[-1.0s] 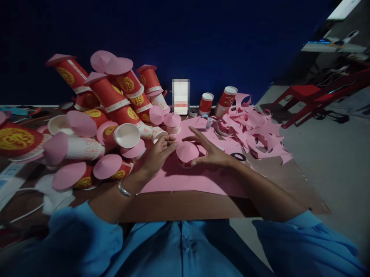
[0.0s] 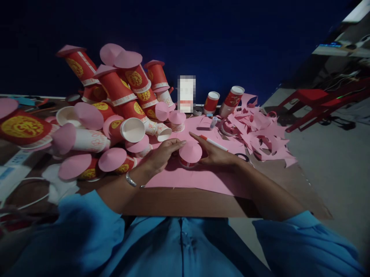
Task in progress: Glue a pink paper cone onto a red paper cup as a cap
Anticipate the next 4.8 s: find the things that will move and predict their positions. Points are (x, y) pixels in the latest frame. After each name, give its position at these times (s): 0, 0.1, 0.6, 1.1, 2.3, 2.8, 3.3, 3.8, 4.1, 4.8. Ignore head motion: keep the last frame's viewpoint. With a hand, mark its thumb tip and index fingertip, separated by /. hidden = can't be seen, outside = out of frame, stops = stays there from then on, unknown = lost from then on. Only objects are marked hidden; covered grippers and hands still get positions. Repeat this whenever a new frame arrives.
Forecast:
red paper cup with pink cone cap: (190, 154) (190, 154) (190, 154) (191, 155) (191, 152) (188, 147) (184, 145) stops
left hand: (190, 144)/(181, 147) (190, 144)/(181, 147) (188, 141)/(181, 148) (189, 142)/(184, 149) (189, 148)/(183, 138) (191, 157)/(184, 132) (190, 154)/(182, 127) (182, 142)/(189, 129) (182, 142)/(189, 130) (186, 147)/(189, 129)

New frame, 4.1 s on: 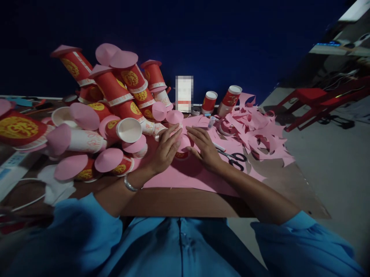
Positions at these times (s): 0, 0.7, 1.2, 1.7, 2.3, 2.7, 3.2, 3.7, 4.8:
left hand: (179, 142)/(186, 130) (183, 147)/(186, 129) (181, 144)/(185, 128) (178, 142)/(184, 129) (177, 141)/(184, 130) (176, 140)/(184, 129) (177, 141)/(185, 131) (177, 140)/(185, 130) (174, 135)/(180, 127)
right hand: (186, 148)/(182, 131) (185, 148)/(180, 132) (185, 148)/(180, 132) (186, 149)/(181, 132) (187, 164)/(183, 154) (185, 162)/(181, 154) (192, 153)/(188, 146) (195, 144)/(191, 131) (188, 150)/(186, 132)

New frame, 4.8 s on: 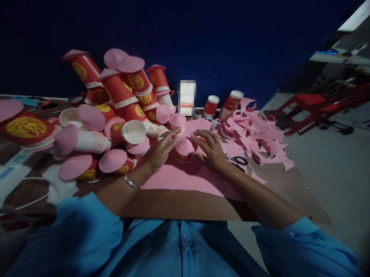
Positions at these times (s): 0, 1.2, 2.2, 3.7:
left hand: (177, 138)/(182, 130) (179, 139)/(181, 138) (187, 150)/(187, 138) (186, 151)/(186, 137)
right hand: (191, 152)/(189, 135) (200, 142)/(194, 131) (190, 154)/(186, 137) (192, 149)/(188, 139)

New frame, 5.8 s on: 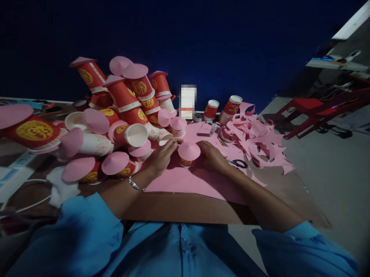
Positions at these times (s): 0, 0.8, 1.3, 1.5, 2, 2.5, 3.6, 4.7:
red paper cup with pink cone cap: (188, 154) (195, 138) (187, 140) (172, 152) (166, 150) (163, 148) (175, 135) (115, 109)
left hand: (177, 144)/(183, 142) (182, 159)/(183, 155) (188, 189)/(193, 193) (193, 203)/(192, 208) (192, 204)/(190, 207) (192, 203)/(192, 207) (192, 204)/(196, 208) (190, 204)/(197, 203)
right hand: (198, 157)/(192, 149) (194, 151)/(194, 133) (184, 153)/(188, 138) (170, 164)/(174, 146) (163, 162)/(169, 151) (160, 161)/(167, 150) (169, 150)/(177, 132) (114, 127)/(133, 115)

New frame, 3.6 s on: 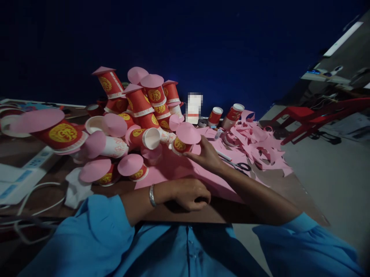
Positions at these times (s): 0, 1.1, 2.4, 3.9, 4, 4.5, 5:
red paper cup with pink cone cap: (186, 138) (132, 114) (135, 114) stops
white marker pen: (223, 155) (223, 155) (223, 155) (226, 149) (226, 147) (229, 144) (231, 145)
red marker cap: (208, 147) (208, 147) (208, 147) (217, 146) (217, 145) (218, 142) (219, 142)
left hand: (203, 204)/(206, 208) (201, 204)/(207, 204) (191, 157)/(196, 157) (192, 167)/(190, 160) (194, 167)/(192, 158) (193, 169)/(193, 164) (192, 167)/(189, 157)
right hand: (182, 153)/(188, 136) (133, 130)/(148, 120) (221, 141)/(219, 142) (225, 153)/(222, 149) (225, 155)/(220, 150) (224, 145)/(222, 137) (212, 138)/(212, 138)

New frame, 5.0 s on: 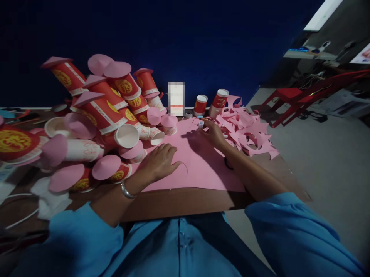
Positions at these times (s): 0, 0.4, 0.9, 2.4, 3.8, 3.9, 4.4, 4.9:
white marker pen: (215, 134) (217, 134) (217, 134) (217, 134) hidden hidden (217, 133) (193, 148)
red marker cap: (204, 133) (205, 133) (205, 133) hidden hidden hidden hidden (183, 146)
small glue bottle: (201, 125) (198, 137) (197, 149) (194, 134) (208, 124) (207, 124) (207, 130) (207, 130)
left hand: (178, 161)/(175, 152) (178, 160)/(178, 149) (175, 153)/(175, 154) (181, 155)/(181, 149) (182, 158)/(182, 153) (181, 158)/(182, 154) (179, 155)/(181, 152) (181, 152)/(179, 140)
right hand: (198, 129)/(198, 129) (197, 139)/(194, 138) (195, 149)/(190, 146) (188, 139)/(187, 137) (204, 127)/(200, 125) (205, 126)/(200, 125) (210, 131)/(205, 127) (192, 148)/(190, 148)

